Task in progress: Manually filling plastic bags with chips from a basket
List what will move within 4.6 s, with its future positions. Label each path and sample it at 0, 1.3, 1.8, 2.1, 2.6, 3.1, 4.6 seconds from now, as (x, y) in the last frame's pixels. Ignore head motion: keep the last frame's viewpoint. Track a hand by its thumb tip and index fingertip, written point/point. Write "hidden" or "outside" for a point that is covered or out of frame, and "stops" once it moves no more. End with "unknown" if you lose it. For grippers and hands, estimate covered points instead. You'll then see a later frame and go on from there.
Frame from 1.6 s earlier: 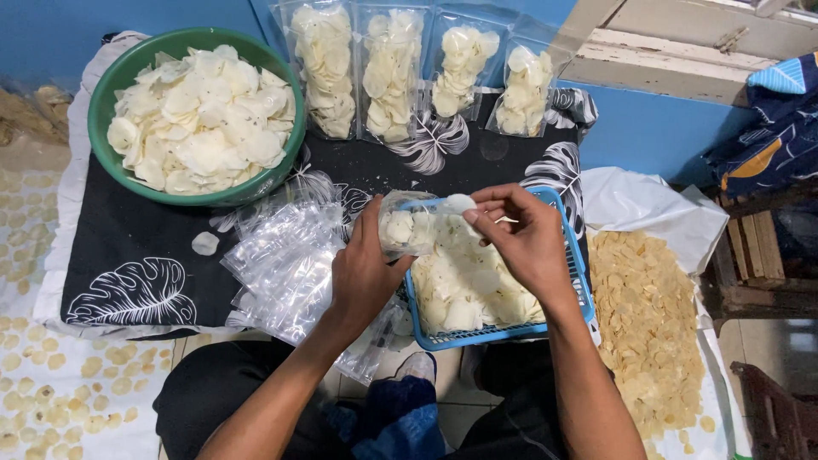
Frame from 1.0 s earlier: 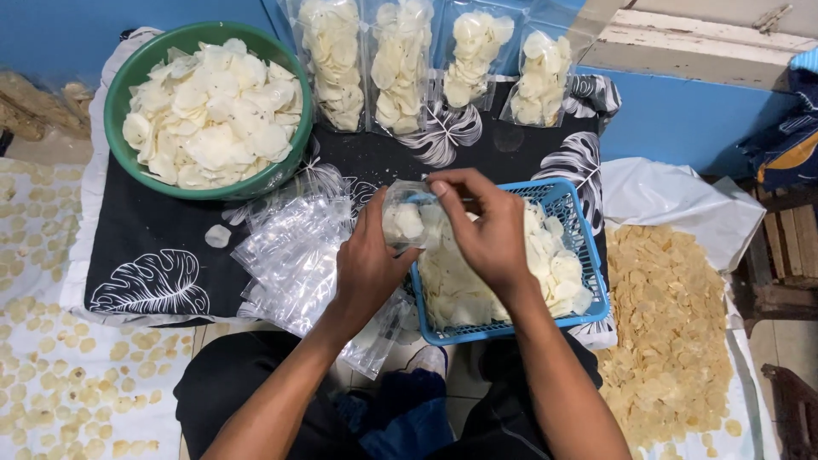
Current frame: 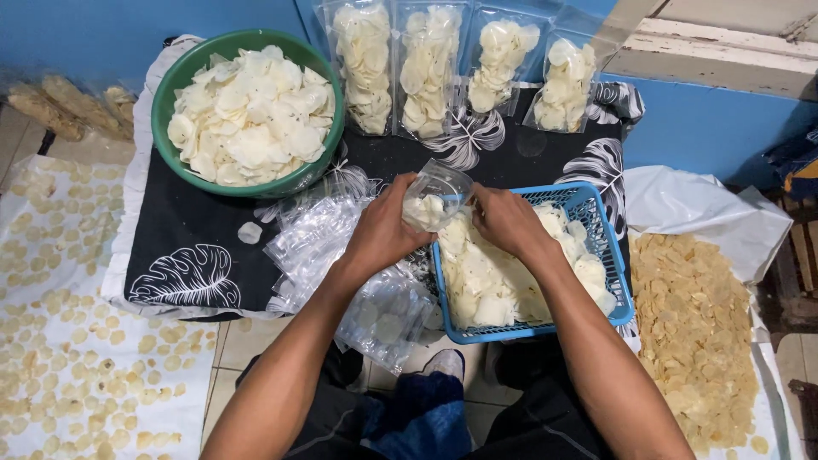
left hand: (433, 239)/(419, 180) (445, 241)/(440, 177) (446, 240)/(443, 179) (436, 238)/(434, 180) (432, 238)/(430, 178) (439, 239)/(438, 178) (433, 246)/(433, 183)
right hand: (478, 213)/(478, 206) (479, 186)/(481, 187) (492, 180)/(476, 170) (510, 172)/(495, 165) (502, 224)/(498, 212) (472, 224)/(472, 219) (473, 204)/(482, 191)

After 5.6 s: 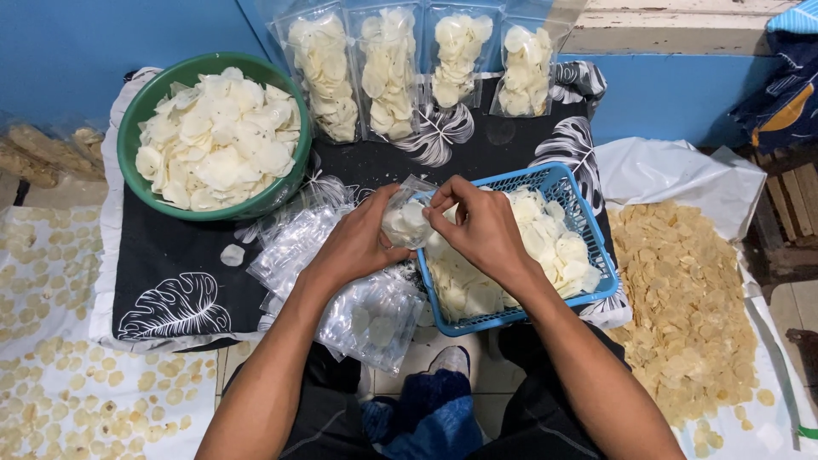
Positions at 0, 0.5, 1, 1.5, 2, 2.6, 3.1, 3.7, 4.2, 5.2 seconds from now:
left hand: (404, 253)/(398, 191) (406, 257)/(407, 193) (397, 252)/(391, 187) (396, 258)/(397, 196) (395, 264)/(411, 204) (393, 262)/(407, 203) (398, 268)/(405, 200) (387, 248)/(389, 193) (390, 256)/(391, 195) (392, 261)/(393, 198)
right hand: (435, 215)/(437, 206) (415, 230)/(406, 231) (444, 247)/(416, 230) (431, 217)/(420, 221) (427, 228)/(417, 229) (427, 223)/(425, 229) (428, 227)/(405, 225) (463, 218)/(448, 208) (476, 220)/(469, 205) (423, 214)/(419, 191)

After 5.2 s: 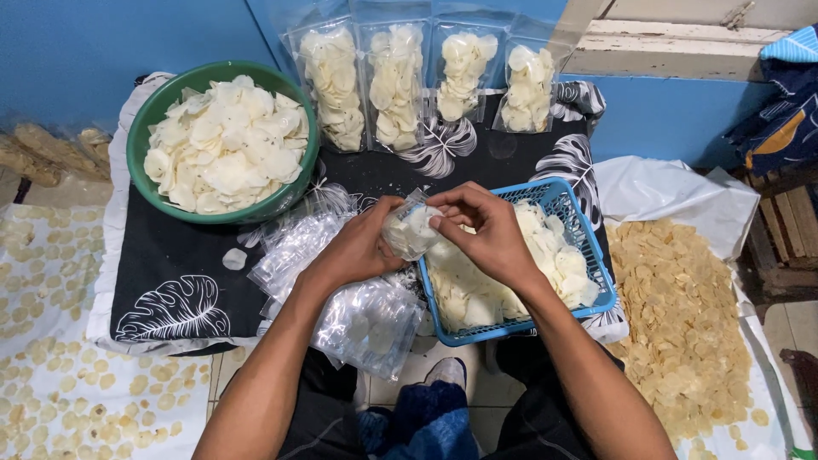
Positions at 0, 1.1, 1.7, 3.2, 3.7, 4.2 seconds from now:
right hand: (434, 224)/(431, 201) (425, 225)/(420, 228) (442, 200)/(430, 195) (436, 263)/(442, 259) (464, 223)/(462, 219) (444, 233)/(428, 229)

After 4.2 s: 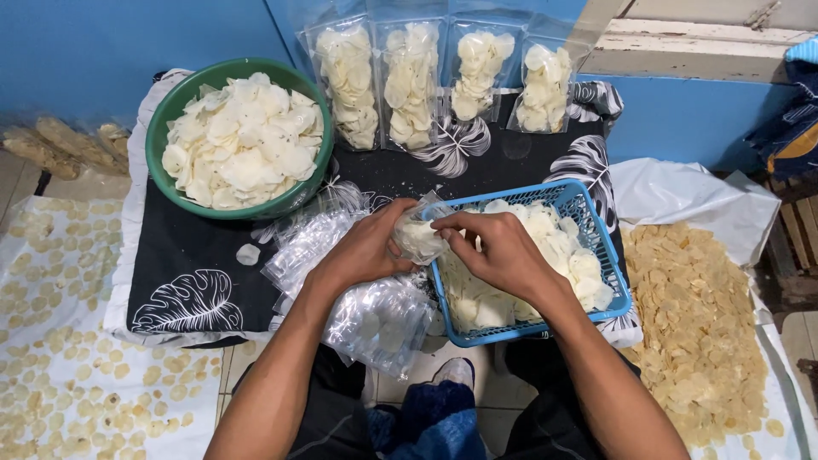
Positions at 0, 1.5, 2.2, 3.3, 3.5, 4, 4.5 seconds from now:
round white chip: hidden hidden hidden (462, 189) (441, 213) hidden hidden
right hand: (455, 232)/(439, 227) (456, 240)/(459, 225) (468, 225)/(466, 221) (467, 202)/(471, 192) (463, 209)/(450, 203) (459, 215)/(442, 216) (477, 222)/(475, 222)

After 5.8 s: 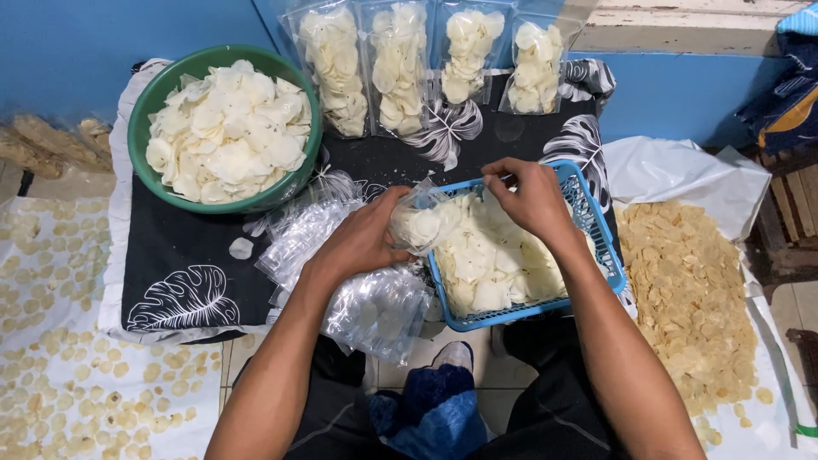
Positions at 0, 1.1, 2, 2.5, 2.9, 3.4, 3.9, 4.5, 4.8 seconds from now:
left hand: (404, 258)/(411, 196) (412, 256)/(411, 195) (417, 257)/(425, 195) (409, 250)/(412, 189) (410, 251)/(412, 191) (412, 251)/(415, 191) (417, 253)/(424, 196) (416, 255)/(429, 197) (414, 248)/(414, 189)
right hand: (494, 180)/(487, 172) (490, 179)/(490, 163) (435, 215)/(443, 212) (466, 198)/(466, 200) (465, 202)/(467, 202) (455, 195)/(455, 204) (437, 211)/(430, 218) (448, 230)/(431, 232) (488, 176)/(469, 174)

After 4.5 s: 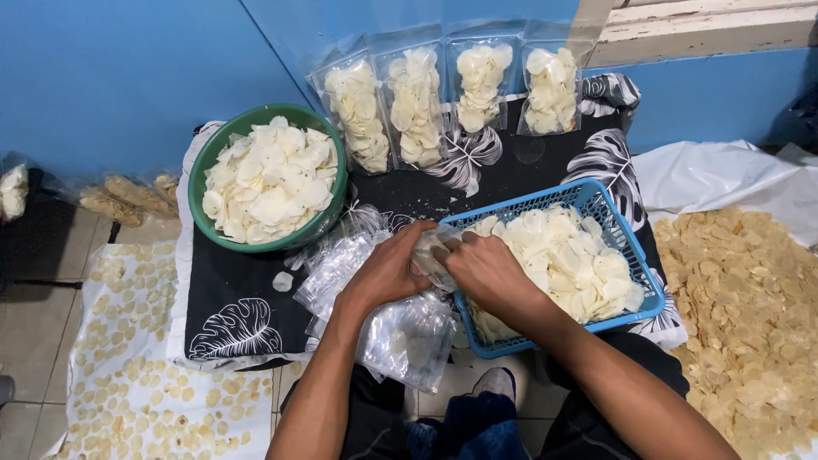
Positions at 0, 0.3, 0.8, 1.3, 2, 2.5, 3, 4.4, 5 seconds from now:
clear plastic bag partly filled with chips: (433, 256) (432, 234) (432, 237) (434, 238) (433, 239) (434, 248) (429, 237) (430, 243) (431, 251)
left hand: (429, 282)/(438, 225) (426, 276)/(423, 218) (427, 277)/(421, 219) (428, 281)/(423, 223) (429, 279)/(425, 222) (429, 282)/(432, 225) (425, 274)/(420, 217) (423, 282)/(423, 221) (422, 286)/(427, 226)
right hand: (459, 256)/(443, 258) (489, 201)/(469, 202) (465, 272)/(464, 266) (482, 240)/(493, 235) (456, 233)/(451, 229) (431, 234)/(435, 237) (439, 227)/(436, 221) (450, 226)/(449, 223) (445, 237)/(442, 235)

